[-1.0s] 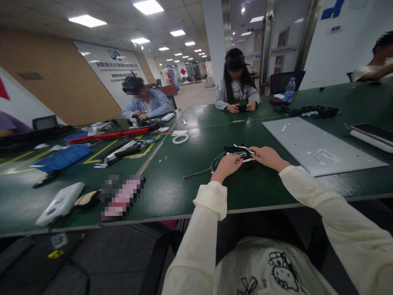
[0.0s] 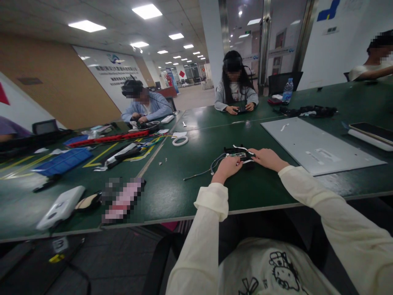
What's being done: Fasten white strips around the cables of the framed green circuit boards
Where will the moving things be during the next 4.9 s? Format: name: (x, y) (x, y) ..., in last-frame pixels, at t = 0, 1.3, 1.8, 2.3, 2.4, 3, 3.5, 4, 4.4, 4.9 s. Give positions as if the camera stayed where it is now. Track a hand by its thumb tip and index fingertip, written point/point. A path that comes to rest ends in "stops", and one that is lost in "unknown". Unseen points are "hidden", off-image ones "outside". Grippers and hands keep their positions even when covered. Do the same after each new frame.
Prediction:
white strip: (284, 127) (284, 127) (284, 127) (282, 128) (281, 127) (247, 117) (211, 167) (216, 167) stops
left hand: (243, 162)/(240, 164) (242, 162)/(239, 164) (239, 156)/(235, 160) (238, 157)/(236, 160) (238, 159)/(236, 162) (239, 160)/(237, 162) (233, 165)/(232, 163) (234, 159)/(232, 154) (235, 163)/(234, 155) (235, 163)/(232, 154)
right hand: (252, 158)/(249, 151) (255, 156)/(250, 150) (271, 136)/(269, 135) (282, 118)/(284, 117) (283, 122)/(278, 125) (259, 122)/(256, 123) (225, 170)/(218, 171) (242, 146)/(238, 148) (276, 136)/(277, 132) (268, 142)/(271, 138)

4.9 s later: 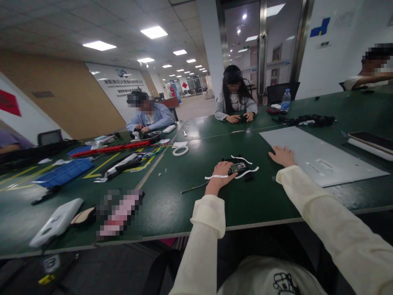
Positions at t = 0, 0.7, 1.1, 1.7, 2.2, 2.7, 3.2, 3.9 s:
green circuit board in black frame with cables: (237, 168) (236, 161) (236, 157) (238, 163) (235, 167) stops
large gray panel: (315, 155) (295, 155) (263, 165) (236, 178) stops
white strip: (247, 171) (248, 164) (248, 161) (249, 170) (245, 172) stops
white strip: (217, 176) (214, 175) (211, 171) (214, 172) (211, 174) (210, 174) stops
left hand: (236, 173)/(233, 165) (235, 169)/(231, 157) (233, 166)/(230, 153) (236, 172)/(234, 160) (232, 175)/(231, 163) stops
right hand: (270, 152)/(272, 147) (256, 160)/(256, 153) (240, 185)/(235, 173) (241, 216)/(224, 201) (241, 216)/(224, 200) (242, 213)/(223, 200) (241, 212)/(223, 201) (239, 210)/(222, 201)

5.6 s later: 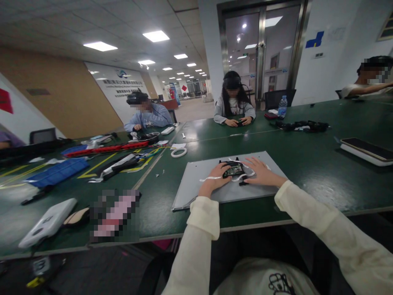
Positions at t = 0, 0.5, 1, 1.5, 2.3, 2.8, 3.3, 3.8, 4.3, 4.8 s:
white strip: (211, 178) (211, 177) (218, 179) (213, 178) (225, 168) (220, 168) (198, 177) (199, 178) (204, 177) (204, 179)
left hand: (230, 177)/(231, 166) (231, 173)/(232, 167) (240, 178)/(234, 168) (231, 175)/(231, 165) (236, 162)/(236, 163) (231, 159)/(230, 157) (209, 168)/(207, 166) (212, 169)/(211, 168) (214, 166)/(216, 161) (219, 169)/(220, 167)
right hand: (245, 180)/(242, 162) (245, 176)/(240, 168) (248, 173)/(244, 167) (252, 164)/(244, 159) (245, 170)/(240, 163) (250, 168)/(246, 162) (251, 166)/(246, 160) (253, 167)/(250, 161) (237, 169)/(230, 159) (216, 180)/(212, 181)

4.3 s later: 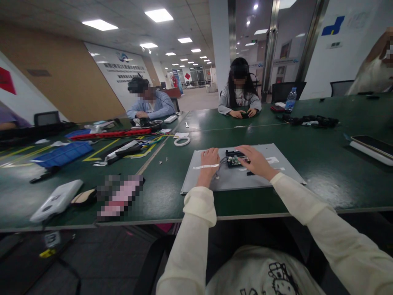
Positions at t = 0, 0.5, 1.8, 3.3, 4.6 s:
green circuit board in black frame with cables: (236, 160) (236, 160) (236, 160) (236, 160) (270, 148)
large gray panel: (241, 168) (241, 168) (241, 168) (241, 168) (280, 159)
white strip: (206, 166) (207, 168) (218, 164) (217, 166) hidden
left hand: (217, 155)/(219, 151) (222, 159)/(223, 157) (215, 159)/(216, 161) (213, 160)/(218, 158) (212, 161)/(214, 161)
right hand: (241, 159)/(235, 149) (219, 169)/(215, 170) (226, 171)/(221, 172) (221, 180)/(218, 177) (239, 153)/(242, 147)

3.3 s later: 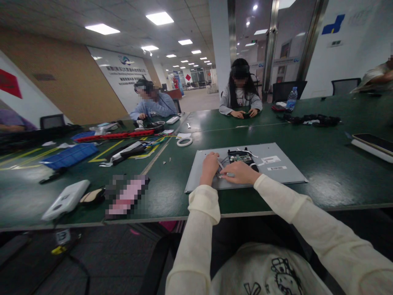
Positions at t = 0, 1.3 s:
green circuit board in black frame with cables: (241, 157) (272, 147)
large gray panel: (243, 167) (282, 157)
right hand: (223, 178)/(221, 176) (240, 152)/(243, 147)

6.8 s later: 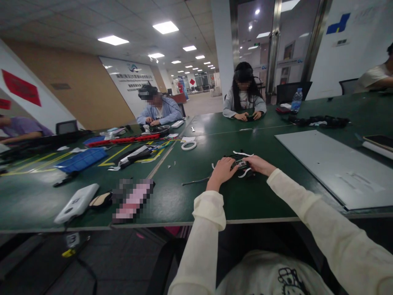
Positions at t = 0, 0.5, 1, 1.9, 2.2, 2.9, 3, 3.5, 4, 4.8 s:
green circuit board in black frame with cables: (239, 165) (238, 163) (234, 159) (232, 162) stops
white strip: (246, 171) (245, 167) (242, 165) (237, 169) (240, 169) (239, 170) (238, 171) (232, 161) (208, 174) (212, 174)
left hand: (238, 166)/(237, 163) (239, 168)/(235, 160) (236, 166)/(229, 159) (234, 168)/(227, 163) (234, 170)/(227, 164) (234, 172)/(228, 165) (234, 172)/(228, 165) (235, 172)/(228, 163) (226, 167)/(228, 165) (235, 170)/(227, 164)
right hand: (242, 160)/(241, 160) (241, 157)/(239, 160) (242, 160)/(242, 163) (243, 165)/(243, 160) (269, 150)/(270, 145) (243, 165)/(244, 168) (240, 168)/(243, 171) (236, 155)/(238, 159) (213, 174)/(216, 176) (286, 152)/(291, 150)

